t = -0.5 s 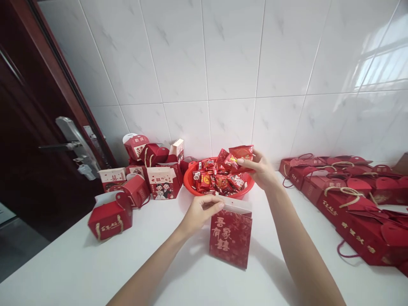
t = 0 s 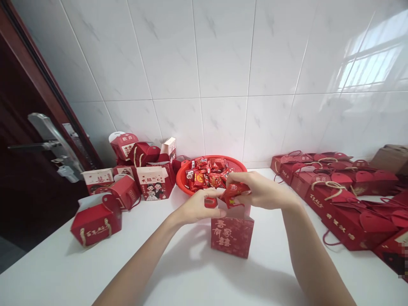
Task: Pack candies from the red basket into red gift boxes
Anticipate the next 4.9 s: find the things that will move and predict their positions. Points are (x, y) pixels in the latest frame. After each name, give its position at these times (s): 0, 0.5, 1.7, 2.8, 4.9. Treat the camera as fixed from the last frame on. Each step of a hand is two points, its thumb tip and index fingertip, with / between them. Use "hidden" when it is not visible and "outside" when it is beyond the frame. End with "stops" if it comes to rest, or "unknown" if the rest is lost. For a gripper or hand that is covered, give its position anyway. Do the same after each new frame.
red floral gift box with gold characters: (231, 234) (231, 229) (231, 219) (245, 224) hidden
red hexagonal gift box with rope handles: (97, 221) (97, 221) (97, 221) (97, 221) (109, 220)
left hand: (227, 214)/(231, 202) (227, 212)/(230, 204) (225, 196)/(229, 192) (232, 217)/(236, 212) (95, 203)/(98, 204)
right hand: (239, 198)/(234, 194) (233, 195)/(233, 194) (243, 194)/(238, 174) (255, 203)/(250, 205) (259, 231)/(252, 228)

